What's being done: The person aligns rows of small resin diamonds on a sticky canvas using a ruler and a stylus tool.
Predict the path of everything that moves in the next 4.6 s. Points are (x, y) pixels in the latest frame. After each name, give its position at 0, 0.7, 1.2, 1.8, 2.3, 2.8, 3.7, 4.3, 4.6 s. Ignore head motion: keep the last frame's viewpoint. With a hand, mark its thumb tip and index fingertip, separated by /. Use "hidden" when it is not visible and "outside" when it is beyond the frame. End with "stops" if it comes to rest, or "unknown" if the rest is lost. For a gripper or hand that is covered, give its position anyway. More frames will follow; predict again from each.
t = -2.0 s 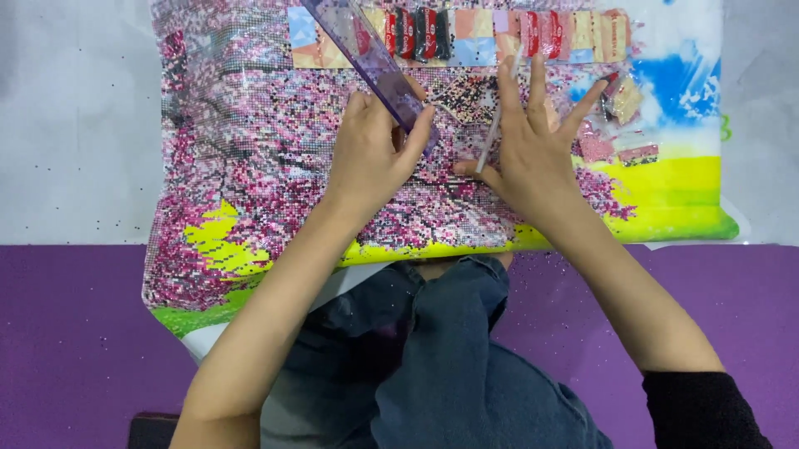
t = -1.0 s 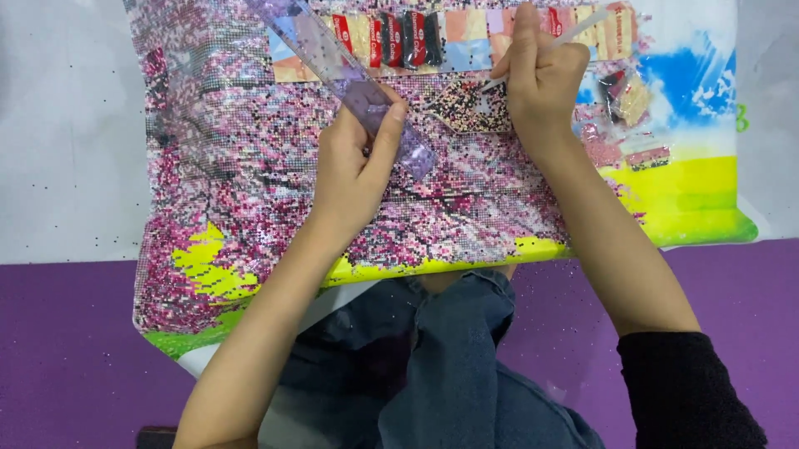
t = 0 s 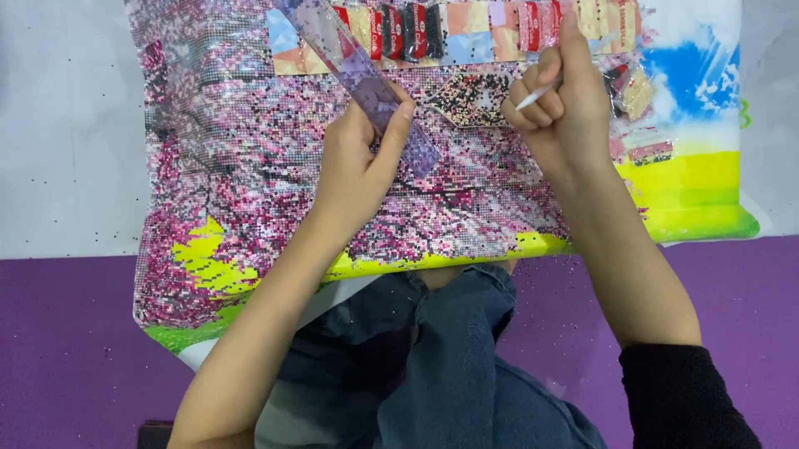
translucent purple ruler: (350, 65) (392, 33) (386, 27) (425, 27) (233, 65) (225, 69) (342, 78) (347, 83) (361, 80)
white translucent stylus pen: (549, 86) (584, 64) (578, 57) (570, 61) (517, 81) (523, 80) (533, 140) (529, 119) (528, 130)
left hand: (406, 113)/(412, 106) (435, 65)/(436, 42) (453, 73)/(450, 55) (490, 70)/(489, 58) (392, 98)/(404, 96) (394, 104)/(406, 104) (434, 143)/(437, 137) (417, 124)/(433, 133) (421, 131)/(431, 143)
right hand: (579, 22)/(555, 90) (592, 33)/(524, 76) (577, 29)/(514, 80) (568, 35)/(510, 87) (487, 59)/(471, 98) (497, 51)/(475, 94) (522, 114)/(482, 163) (525, 87)/(492, 146) (506, 105)/(477, 156)

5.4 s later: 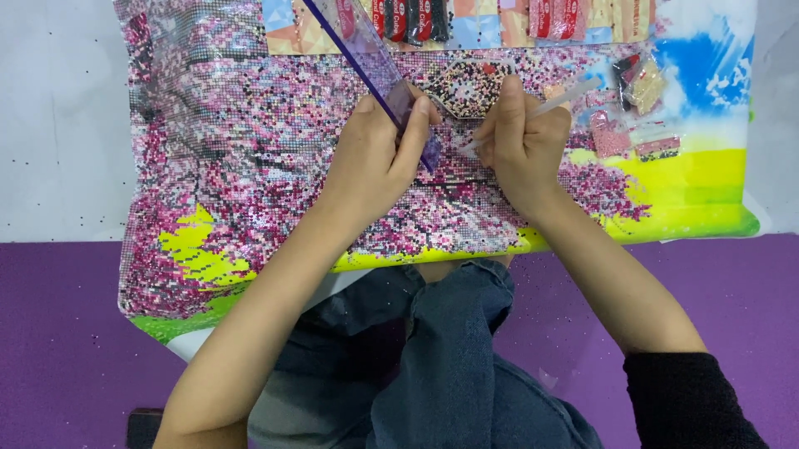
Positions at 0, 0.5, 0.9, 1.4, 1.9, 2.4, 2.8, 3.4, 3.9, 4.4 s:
translucent purple ruler: (370, 62) (371, 65) (371, 65) (377, 66) (375, 60) (374, 57) (399, 55) (412, 59) stops
white translucent stylus pen: (529, 116) (525, 112) (541, 109) (527, 109) (539, 103) (511, 117) (534, 107) (531, 108) (523, 103) (508, 95)
left hand: (425, 109)/(436, 123) (426, 112)/(436, 125) (424, 111)/(437, 127) (427, 109)/(440, 125) (427, 112)/(439, 126) (436, 113)/(452, 135) (441, 102)/(452, 124) (440, 91)/(451, 123) stops
right hand: (509, 87)/(480, 140) (500, 87)/(473, 142) (522, 81)/(489, 139) (505, 83)/(481, 141) (521, 81)/(488, 141) (481, 101)/(473, 149) (520, 82)/(484, 142) (512, 84)/(476, 140) (495, 85)/(473, 135) (478, 81)/(465, 134)

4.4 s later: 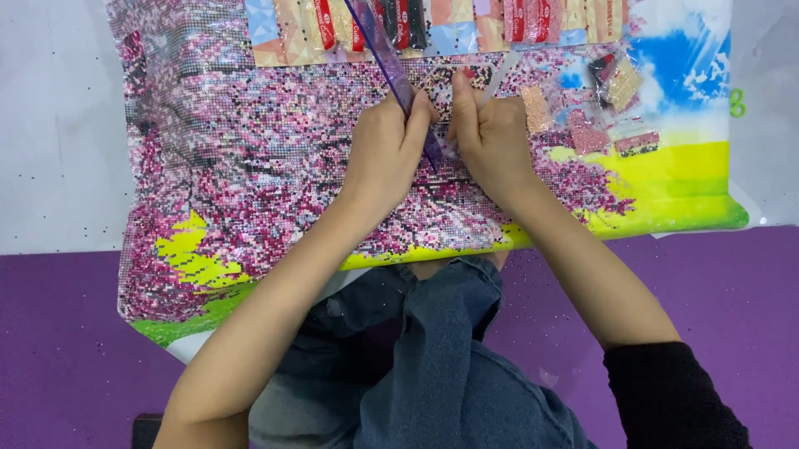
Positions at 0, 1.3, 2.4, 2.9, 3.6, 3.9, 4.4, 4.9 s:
translucent purple ruler: (392, 69) (390, 70) (392, 69) (392, 69) (379, 63) (340, 59) stops
white translucent stylus pen: (487, 97) (503, 115) (487, 131) (489, 128) (514, 109) (506, 115) (501, 114) (507, 109)
left hand: (423, 100)/(430, 125) (417, 97)/(435, 125) (422, 100)/(432, 126) (424, 100)/(435, 127) (412, 92)/(433, 122) (393, 81)/(418, 103) stops
right hand: (456, 85)/(449, 137) (479, 95)/(456, 145) (458, 112)/(452, 139) (464, 108)/(453, 146) (498, 89)/(467, 147) (475, 96)/(459, 151) (475, 94)/(462, 152) (489, 88)/(464, 145)

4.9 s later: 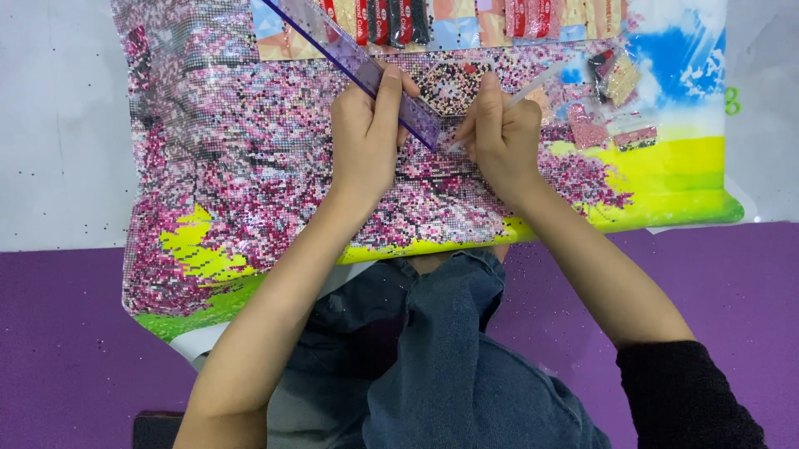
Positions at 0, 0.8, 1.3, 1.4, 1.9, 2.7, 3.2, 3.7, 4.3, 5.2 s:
translucent purple ruler: (347, 56) (367, 64) (372, 70) (373, 71) (383, 76) (396, 79) (400, 79) (383, 79) stops
white translucent stylus pen: (506, 105) (505, 125) (502, 127) (506, 125) (502, 117) (500, 117) (507, 117) (505, 129) (500, 122) (504, 139)
left hand: (393, 73)/(419, 98) (405, 86)/(422, 110) (408, 89)/(424, 116) (408, 89)/(423, 116) (414, 94)/(429, 120) (420, 105)/(430, 130) (425, 108)/(433, 133) (412, 92)/(427, 121) stops
right hand: (488, 84)/(463, 140) (480, 100)/(460, 149) (477, 104)/(458, 147) (482, 99)/(463, 149) (475, 96)/(459, 149) (474, 95)/(456, 146) (482, 95)/(460, 148) (477, 108)/(458, 149) (471, 101)/(454, 150) (468, 120)/(457, 158)

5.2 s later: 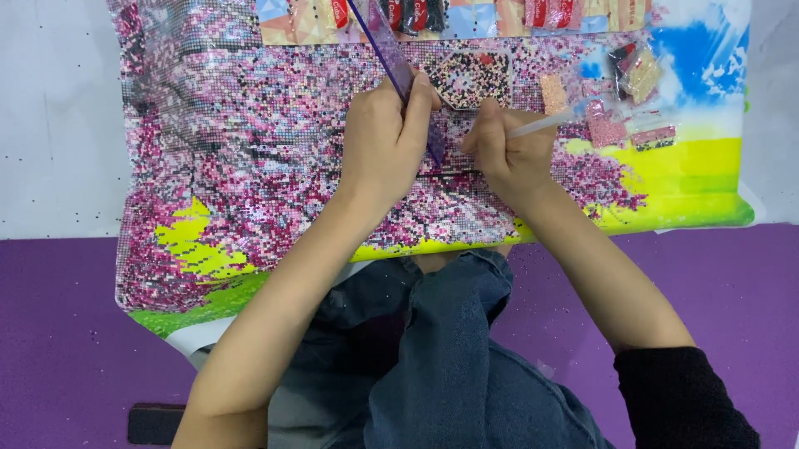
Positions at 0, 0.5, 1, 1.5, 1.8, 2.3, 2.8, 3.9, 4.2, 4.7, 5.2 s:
translucent purple ruler: (395, 62) (394, 63) (396, 60) (396, 59) (398, 60) (398, 61) (396, 59) (308, 18) (301, 15) (325, 21) (317, 3)
white translucent stylus pen: (521, 131) (522, 128) (503, 149) (519, 132) (516, 132) (513, 134) (509, 141) (513, 130) (508, 121) (500, 128) (522, 101)
left hand: (425, 81)/(438, 109) (425, 79)/(437, 109) (426, 79)/(440, 110) (424, 80)/(438, 112) (427, 81)/(441, 111) (427, 83)/(438, 112) (424, 79)/(438, 110) (382, 37)/(413, 53) (387, 44)/(418, 58) stops
right hand: (483, 108)/(469, 149) (482, 106)/(468, 147) (465, 119)/(465, 154) (485, 109)/(467, 149) (482, 108)/(470, 146) (478, 108)/(467, 146) (476, 113)/(465, 145) (459, 154)/(528, 39) (461, 154)/(516, 43) (449, 160)/(539, 31) (477, 111)/(584, 1)

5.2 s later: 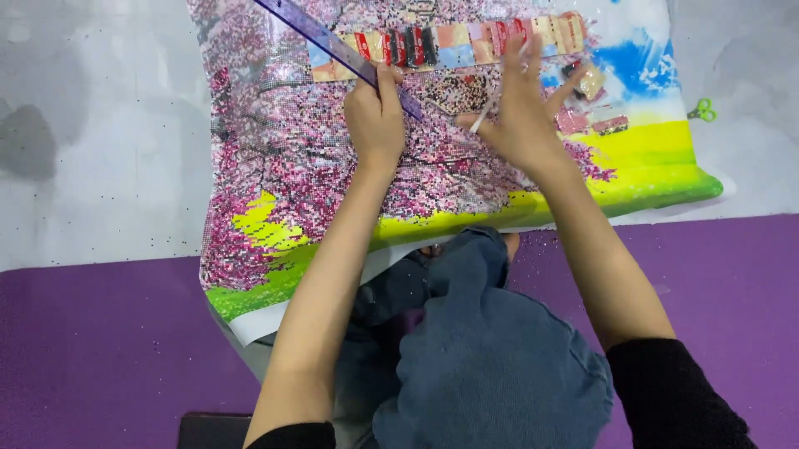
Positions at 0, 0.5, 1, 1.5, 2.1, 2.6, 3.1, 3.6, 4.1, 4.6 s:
translucent purple ruler: (335, 47) (354, 49) (269, 34) (358, 60) (309, 24) (324, 39) (379, 51) (393, 49) (402, 59) (410, 68)
white translucent stylus pen: (487, 109) (476, 120) (521, 140) (474, 135) (501, 207) (515, 176) (584, 135) (512, 81) (496, 91) (498, 92)
left hand: (383, 67)/(405, 84) (394, 64)/(414, 81) (397, 100)/(415, 124) (419, 94)/(430, 101) (370, 32)/(391, 41) (400, 61)/(413, 68) (420, 62)/(432, 74) (438, 70)/(443, 73) (436, 71)/(442, 78) (432, 74)/(443, 83)
right hand: (455, 119)/(518, 35) (448, 155)/(496, 57) (481, 107)/(483, 111) (445, 168)/(454, 94) (466, 198)/(441, 177) (493, 175)/(466, 159) (600, 114)/(520, 118) (493, 60)/(494, 99) (478, 69)/(480, 101) (477, 72)/(481, 102)

